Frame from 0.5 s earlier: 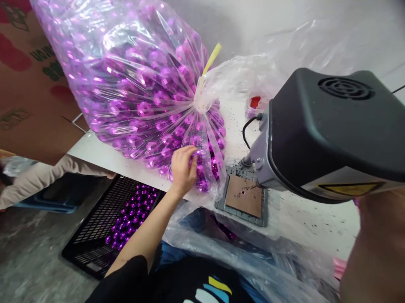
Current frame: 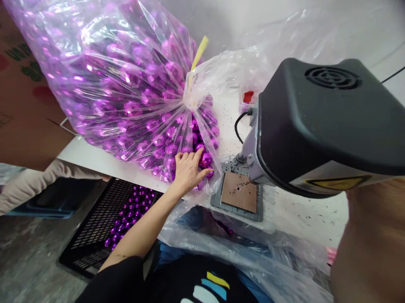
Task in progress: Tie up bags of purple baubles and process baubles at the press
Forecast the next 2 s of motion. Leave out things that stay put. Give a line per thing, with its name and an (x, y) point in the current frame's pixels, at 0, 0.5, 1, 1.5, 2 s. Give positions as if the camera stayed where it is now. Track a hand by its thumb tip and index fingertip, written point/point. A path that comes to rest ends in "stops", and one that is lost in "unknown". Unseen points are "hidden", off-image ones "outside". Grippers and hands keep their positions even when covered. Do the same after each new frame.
faceted purple bauble: (205, 159) (218, 184) (231, 182) (238, 184) (242, 187)
left hand: (211, 169)/(202, 148) (211, 181)/(215, 167) (234, 181)/(233, 175) (242, 189)/(239, 176) (247, 194)/(245, 181)

